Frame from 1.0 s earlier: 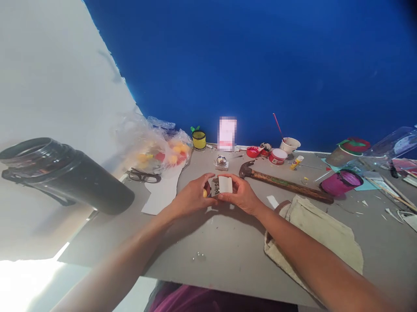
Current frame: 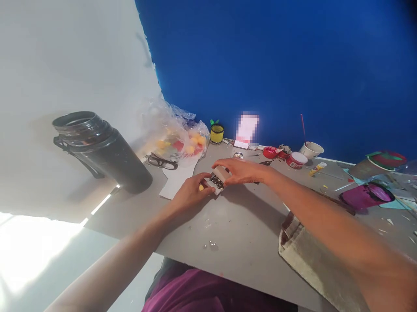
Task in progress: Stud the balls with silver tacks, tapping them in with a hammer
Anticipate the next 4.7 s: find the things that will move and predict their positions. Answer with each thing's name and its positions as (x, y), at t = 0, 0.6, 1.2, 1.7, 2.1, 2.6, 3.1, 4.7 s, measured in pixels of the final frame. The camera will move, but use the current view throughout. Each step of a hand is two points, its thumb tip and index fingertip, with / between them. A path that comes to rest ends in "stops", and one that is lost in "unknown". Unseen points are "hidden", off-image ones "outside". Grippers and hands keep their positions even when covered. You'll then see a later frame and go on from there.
small white cardboard box cover: (222, 173) (238, 167) (247, 172) (252, 168) (285, 145) (256, 155) stops
yellow-orange ball: (201, 187) hidden hidden hidden hidden (202, 174) hidden (202, 161)
left hand: (213, 189)/(213, 178) (212, 179)/(213, 179) (219, 185)/(222, 184) (216, 181)/(221, 181) (218, 180)/(221, 183) (212, 172)/(211, 175) (216, 176)/(218, 180) (213, 167)/(213, 163)
right hand: (224, 186)/(211, 170) (232, 180)/(229, 162) (256, 174)/(244, 163) (261, 170)/(250, 158) (284, 144)/(292, 140) (264, 147)/(271, 137) (235, 174)/(232, 177) (236, 172)/(234, 171)

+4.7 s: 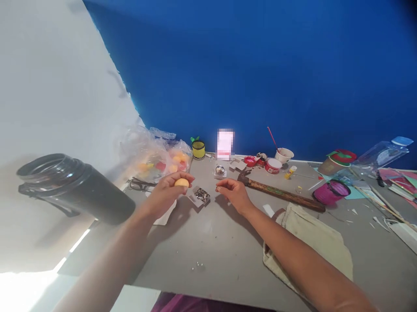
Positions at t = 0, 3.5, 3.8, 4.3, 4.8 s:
yellow-orange ball: (182, 184) hidden (206, 189) (206, 190) (206, 193)
silver tack: hidden hidden (220, 183) (214, 188) (214, 191)

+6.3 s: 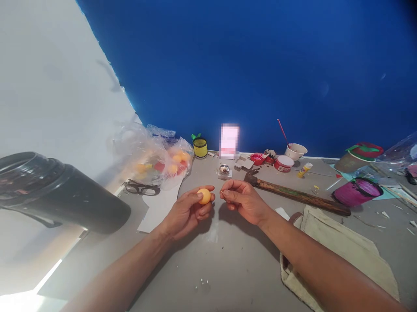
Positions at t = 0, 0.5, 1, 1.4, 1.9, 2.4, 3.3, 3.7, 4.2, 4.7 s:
yellow-orange ball: (204, 196) (209, 196) (209, 199) (210, 201) (210, 202) (212, 199) (215, 202) (215, 203) (207, 194) (191, 185)
claw hammer with wooden handle: (292, 193) (292, 193) (292, 193) (292, 193) (292, 193) (296, 192) (275, 187) (273, 186) (284, 186) (290, 199)
silver tack: (222, 192) (217, 197) (217, 199) (218, 201) (217, 201) (214, 195) (216, 197) (217, 198) (207, 187) (190, 181)
left hand: (206, 194)/(213, 189) (214, 201)/(215, 188) (215, 206)/(216, 191) (217, 209)/(217, 193) (216, 208)/(217, 194) (218, 205)/(219, 190) (223, 206)/(224, 200) (221, 207)/(223, 201) (209, 196)/(215, 189) (194, 186)/(197, 181)
right hand: (223, 192)/(224, 193) (217, 198)/(218, 199) (216, 200)/(219, 200) (216, 202)/(220, 201) (216, 203)/(219, 202) (252, 191)/(255, 184) (242, 186)/(241, 184) (242, 185)/(240, 182) (253, 177)/(254, 173) (253, 189)/(257, 192)

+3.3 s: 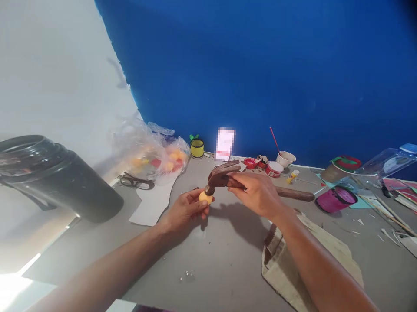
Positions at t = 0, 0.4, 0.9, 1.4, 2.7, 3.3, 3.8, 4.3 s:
yellow-orange ball: (206, 198) (206, 198) (199, 188) (185, 180) (197, 194) stops
claw hammer with wooden handle: (261, 185) (258, 184) (270, 187) (275, 200) (269, 201) stops
silver tack: (207, 193) (208, 194) (200, 182) (185, 176) (201, 190) (202, 191) (202, 192) (204, 195)
left hand: (213, 201)/(214, 197) (211, 202)/(214, 197) (201, 190)/(207, 186) (188, 181)/(191, 177) (203, 195)/(203, 195) (204, 200)/(201, 192) stops
right hand: (233, 185)/(231, 183) (232, 184)/(231, 181) (244, 178)/(245, 175) (244, 190)/(247, 193) (211, 201)/(208, 202) (211, 200)/(208, 202) (213, 194)/(208, 197) (211, 190)/(210, 197)

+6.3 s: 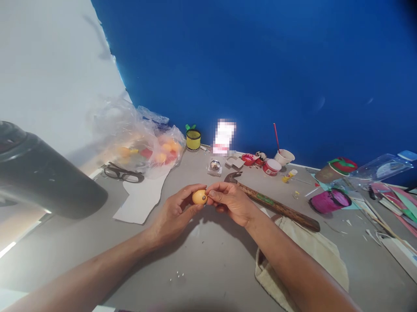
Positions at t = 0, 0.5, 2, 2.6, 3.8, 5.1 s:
yellow-orange ball: (200, 198) (200, 198) (196, 192) (196, 189) (187, 183) (189, 185)
claw hammer with wooden handle: (270, 203) (270, 203) (276, 198) (262, 178) (269, 207) (268, 209)
silver tack: (204, 198) (203, 198) (196, 187) (197, 183) (187, 181) (191, 182)
silver tack: (207, 192) (206, 196) (199, 187) (200, 185) (191, 181) (194, 183)
left hand: (203, 202)/(206, 189) (204, 203)/(207, 189) (200, 195)/(200, 181) (201, 193)/(203, 186) (192, 189)/(190, 177) (195, 191)/(192, 180)
right hand: (207, 193)/(206, 195) (207, 194)/(206, 196) (245, 191)/(245, 188) (236, 179)/(234, 164) (237, 190)/(236, 189) (202, 195)/(197, 196)

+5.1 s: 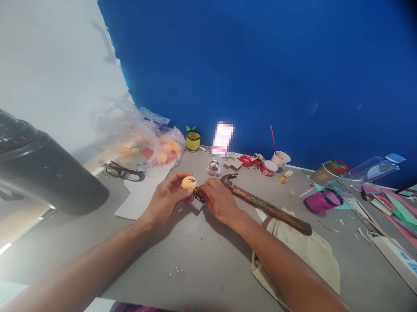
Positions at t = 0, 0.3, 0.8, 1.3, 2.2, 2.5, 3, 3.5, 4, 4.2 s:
yellow-orange ball: (189, 183) (191, 185) (196, 191) (196, 192) (195, 191) (193, 188) (192, 188) (194, 190) stops
claw hammer with wooden handle: (263, 205) (263, 205) (263, 205) (263, 205) (263, 205) (261, 204) (250, 181) (254, 185) (258, 185) (269, 194)
silver tack: (190, 180) (193, 183) (200, 190) (199, 191) (198, 187) (195, 183) (196, 184) (197, 186) stops
silver tack: (194, 181) (196, 184) (202, 190) (202, 190) (201, 188) (198, 184) (199, 185) (200, 187) stops
left hand: (194, 189)/(191, 178) (197, 191)/(193, 179) (202, 198)/(198, 184) (201, 198)/(202, 186) (202, 198)/(200, 183) (199, 193)/(198, 182) (198, 193)/(198, 186) (200, 196)/(199, 183) (202, 200)/(200, 181) (200, 198)/(200, 180)
right hand: (201, 193)/(196, 195) (199, 192)/(201, 191) (204, 194)/(205, 194) (201, 196)/(203, 194) (206, 187)/(205, 186) (234, 196)/(238, 191) (228, 179)/(227, 172) (227, 180)/(225, 178) (232, 178)/(232, 174) (238, 186)/(241, 186)

